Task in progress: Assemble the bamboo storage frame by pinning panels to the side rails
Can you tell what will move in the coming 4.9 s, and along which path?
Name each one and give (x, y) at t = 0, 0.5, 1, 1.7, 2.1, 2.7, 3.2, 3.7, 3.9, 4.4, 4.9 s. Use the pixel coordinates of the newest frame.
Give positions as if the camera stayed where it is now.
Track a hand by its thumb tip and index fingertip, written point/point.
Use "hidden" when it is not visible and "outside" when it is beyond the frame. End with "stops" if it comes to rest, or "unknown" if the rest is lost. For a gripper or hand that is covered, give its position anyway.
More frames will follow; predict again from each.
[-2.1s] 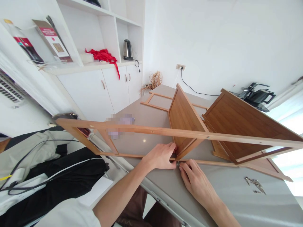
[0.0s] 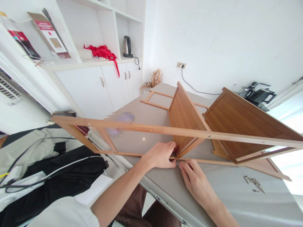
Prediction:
right hand: (183, 169)/(179, 168) (185, 171)/(176, 167) (185, 167)/(180, 166) (183, 168)/(180, 168) (183, 167)/(180, 168) (183, 167)/(181, 168) (184, 167)/(182, 168) (185, 167)/(181, 168) (187, 168)/(182, 169) (189, 168)/(182, 168) (185, 170)/(180, 169)

